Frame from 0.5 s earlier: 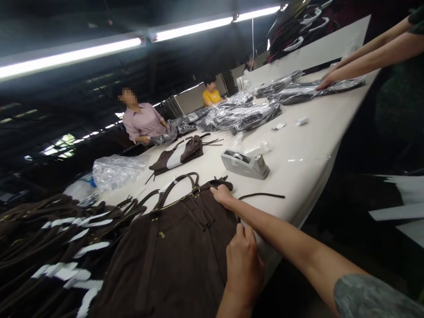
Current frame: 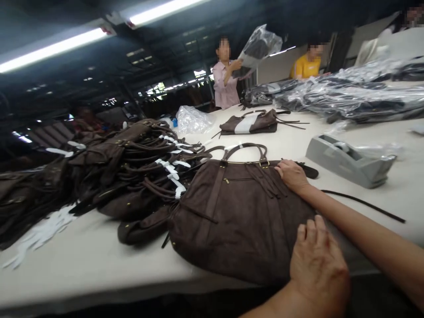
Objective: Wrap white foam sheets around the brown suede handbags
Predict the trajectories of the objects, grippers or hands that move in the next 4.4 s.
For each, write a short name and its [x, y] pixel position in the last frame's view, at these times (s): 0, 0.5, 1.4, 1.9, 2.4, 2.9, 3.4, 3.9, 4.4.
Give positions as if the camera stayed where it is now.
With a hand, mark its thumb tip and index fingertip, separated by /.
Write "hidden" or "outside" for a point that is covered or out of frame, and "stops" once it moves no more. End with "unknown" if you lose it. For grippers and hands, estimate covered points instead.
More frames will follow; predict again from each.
brown suede handbag: [242, 221] [241, 217] [240, 211] [256, 199] [250, 195] [251, 186] [247, 182] [247, 183] [244, 184]
left hand: [337, 250]/[328, 229] [343, 292]/[346, 263] [199, 234]/[202, 232] [218, 218]/[217, 221] [218, 208]/[219, 201] [205, 208]/[223, 200] [212, 200]/[229, 191] [207, 202]/[229, 198] [219, 202]/[237, 198]
right hand: [277, 169]/[276, 167] [272, 179]/[280, 168] [320, 243]/[299, 231] [305, 236]/[299, 211] [290, 208]/[295, 200] [308, 202]/[284, 195] [303, 198]/[277, 188] [303, 209]/[281, 190] [294, 213]/[272, 192]

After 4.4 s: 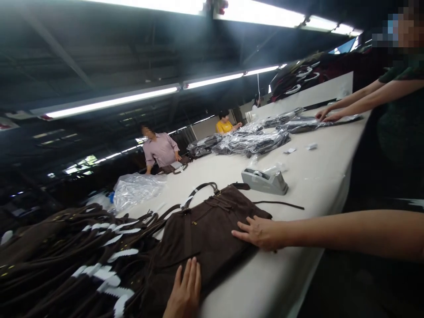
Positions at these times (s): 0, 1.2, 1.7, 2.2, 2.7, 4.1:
brown suede handbag: [205, 238] [215, 254] [209, 250] [205, 256] [221, 251] [248, 230]
left hand: [185, 281]/[204, 261] outside/[232, 300] unknown
right hand: [255, 243]/[231, 233] [275, 244]/[257, 233] [264, 225]/[260, 206] [260, 222]/[260, 224] [255, 226]/[250, 210] [173, 256]/[173, 266]

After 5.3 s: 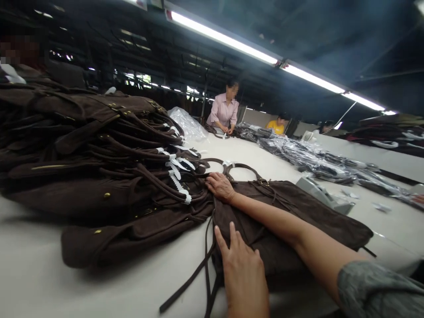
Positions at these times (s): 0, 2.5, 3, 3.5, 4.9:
brown suede handbag: [285, 230] [257, 203] [257, 203] [257, 203] [227, 218]
white foam sheet: hidden outside outside outside [338, 256]
right hand: [206, 184]/[206, 181] [330, 287]/[326, 289] outside unknown

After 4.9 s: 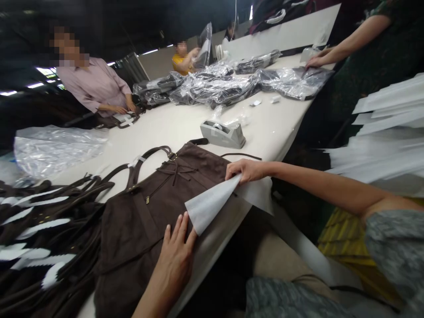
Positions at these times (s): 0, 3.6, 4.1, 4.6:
brown suede handbag: [162, 216] hidden hidden [171, 207]
white foam sheet: [222, 199] [142, 170] [148, 153] [128, 157]
right hand: [234, 186]/[228, 184] [141, 167]/[146, 161] [141, 143]/[147, 140] [128, 154]/[136, 149]

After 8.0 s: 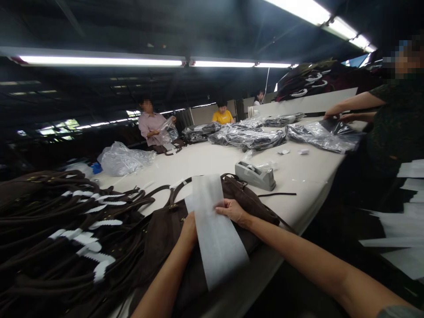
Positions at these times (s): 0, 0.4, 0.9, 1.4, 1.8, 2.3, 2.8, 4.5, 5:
white foam sheet: [215, 231] [210, 232] [214, 236] [215, 238] [218, 237] [216, 236] [218, 238] [204, 211] [203, 211]
right hand: [214, 212]/[212, 211] [204, 210]/[211, 213] [207, 198]/[207, 199] [209, 197]/[207, 199] [211, 199]/[211, 201] [210, 196]/[208, 198] [201, 214]/[198, 202] [263, 161]/[266, 166] [263, 157]/[266, 160]

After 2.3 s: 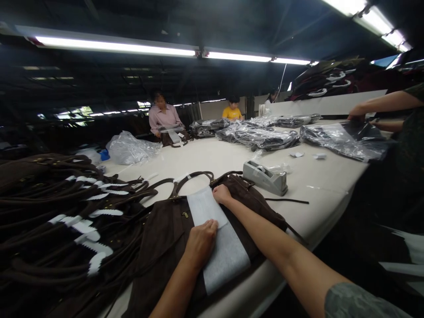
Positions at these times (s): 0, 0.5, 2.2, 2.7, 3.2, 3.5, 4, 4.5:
white foam sheet: [219, 238] [220, 241] [207, 209] [206, 209] [206, 209] [215, 237] [218, 237] [220, 235]
piece of clear tape: hidden hidden [275, 167] [277, 162] [287, 181] [280, 178] [217, 216] [217, 221]
left hand: [210, 229]/[219, 223] [214, 223]/[214, 223] [206, 222]/[216, 213] unknown
right hand: [214, 194]/[213, 196] [204, 213]/[202, 200] [276, 163]/[278, 169] [278, 158]/[280, 162] [291, 181]/[293, 186] [282, 178]/[280, 183] [219, 213]/[219, 216] [217, 224]/[221, 221]

